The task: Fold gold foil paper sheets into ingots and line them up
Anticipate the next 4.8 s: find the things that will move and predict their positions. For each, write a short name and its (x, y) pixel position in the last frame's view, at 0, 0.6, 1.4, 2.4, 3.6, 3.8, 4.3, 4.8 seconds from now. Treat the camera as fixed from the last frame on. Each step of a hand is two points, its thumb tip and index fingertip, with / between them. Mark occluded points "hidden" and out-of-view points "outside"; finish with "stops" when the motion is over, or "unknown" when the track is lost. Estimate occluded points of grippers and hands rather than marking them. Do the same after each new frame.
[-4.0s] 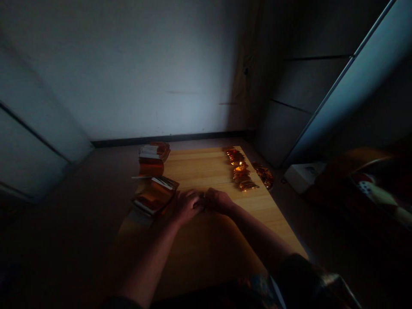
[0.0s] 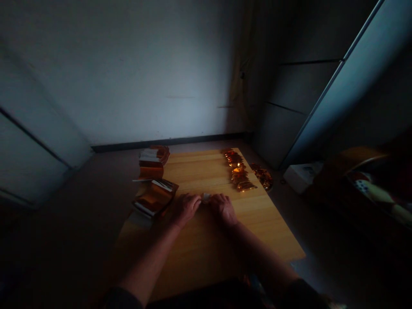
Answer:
left hand: (199, 201)/(200, 200) (196, 202)/(202, 202) (197, 195)/(200, 190) (197, 203)/(200, 201) stops
right hand: (210, 203)/(209, 203) (212, 202)/(210, 204) (214, 196)/(213, 197) (216, 200)/(211, 202) (215, 199)/(217, 200) stops

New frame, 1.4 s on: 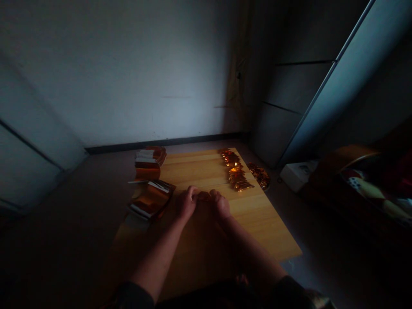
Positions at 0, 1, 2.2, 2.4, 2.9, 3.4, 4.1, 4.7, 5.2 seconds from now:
left hand: (195, 196)/(197, 190) (194, 204)/(198, 201) (197, 202)/(199, 201) (197, 202)/(198, 201) (198, 200)/(198, 201) (199, 200)/(197, 201) (199, 202)/(205, 199) (200, 202)/(205, 200) (194, 204)/(200, 202)
right hand: (211, 196)/(210, 197) (213, 200)/(209, 202) (212, 199)/(215, 200) (210, 198)/(214, 199) (211, 198)/(215, 198) (211, 198)/(214, 198) (214, 204)/(217, 207) (215, 198)/(215, 201) (206, 201)/(208, 199)

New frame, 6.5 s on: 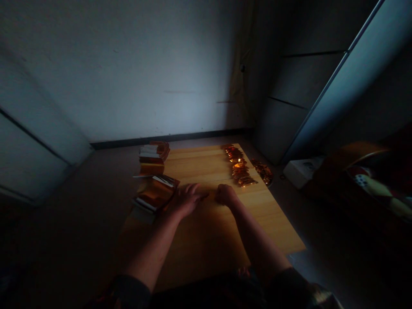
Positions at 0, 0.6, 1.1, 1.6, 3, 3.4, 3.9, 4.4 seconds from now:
left hand: (200, 198)/(206, 195) (198, 198)/(205, 195) (193, 203)/(201, 200) (197, 204)/(200, 203) (207, 198)/(206, 197) (206, 198)/(205, 196) (205, 198)/(205, 195) (202, 194)/(203, 195)
right hand: (217, 198)/(217, 194) (212, 194)/(209, 193) (205, 199)/(208, 195) (207, 196)/(210, 195) (220, 196)/(218, 194) (217, 196)/(214, 194) (216, 196)/(213, 191) (213, 194)/(213, 196)

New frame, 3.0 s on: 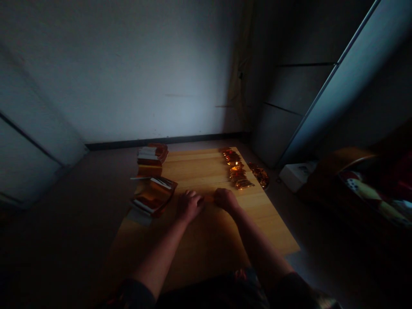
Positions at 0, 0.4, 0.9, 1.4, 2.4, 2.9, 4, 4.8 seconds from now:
left hand: (204, 201)/(203, 199) (203, 201)/(202, 199) (202, 201)/(202, 198) (199, 197)/(200, 197) (196, 199)/(201, 199) stops
right hand: (217, 199)/(215, 197) (214, 198)/(211, 196) (213, 199)/(210, 193) (211, 197)/(210, 199) stops

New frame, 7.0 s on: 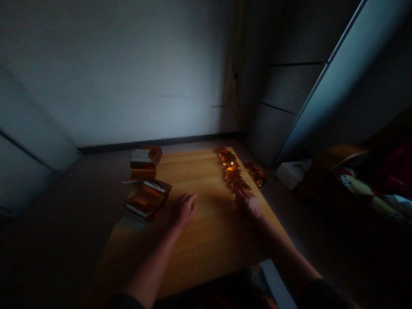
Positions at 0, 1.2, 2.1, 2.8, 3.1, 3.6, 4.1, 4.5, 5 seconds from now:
gold foil sheet with white back: hidden hidden (149, 196) (179, 191) (193, 202) (197, 202) (196, 203) (200, 203) (202, 200)
left hand: (193, 203)/(197, 197) (164, 201)/(160, 203) (158, 201)/(161, 205) (172, 187)/(170, 181) (187, 197)/(183, 185) (191, 209)/(194, 201) (194, 218)/(197, 205) (200, 223)/(200, 207) (199, 212)/(201, 211)
right hand: (238, 197)/(234, 195) (207, 195)/(206, 197) (206, 194)/(205, 196) (204, 194)/(202, 197) (203, 192)/(203, 180) (206, 195)/(201, 188) (204, 193)/(200, 191) (209, 196)/(203, 191) (208, 199)/(208, 196)

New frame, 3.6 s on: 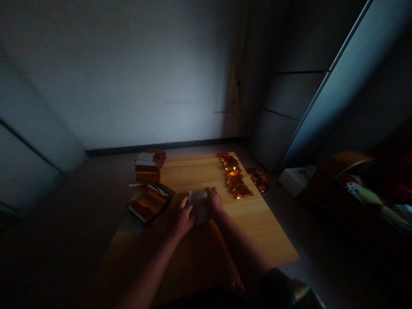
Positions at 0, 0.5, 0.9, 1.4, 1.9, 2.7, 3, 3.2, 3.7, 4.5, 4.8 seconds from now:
left hand: (193, 213)/(196, 205) (196, 222)/(199, 210) (201, 228)/(202, 211) (201, 216)/(203, 216) (199, 203)/(198, 194) (197, 201)/(197, 198) (196, 201)/(197, 198) (197, 202)/(198, 199) (199, 204)/(199, 199) (193, 206)/(199, 198) (192, 207)/(199, 198)
right hand: (208, 199)/(203, 193) (206, 197)/(202, 196) (211, 201)/(205, 195) (210, 204)/(210, 201) (213, 195)/(212, 199) (212, 194)/(213, 196) (213, 194)/(213, 196) (212, 194)/(213, 196) (210, 202)/(210, 201) (214, 206)/(212, 204) (219, 202)/(213, 202)

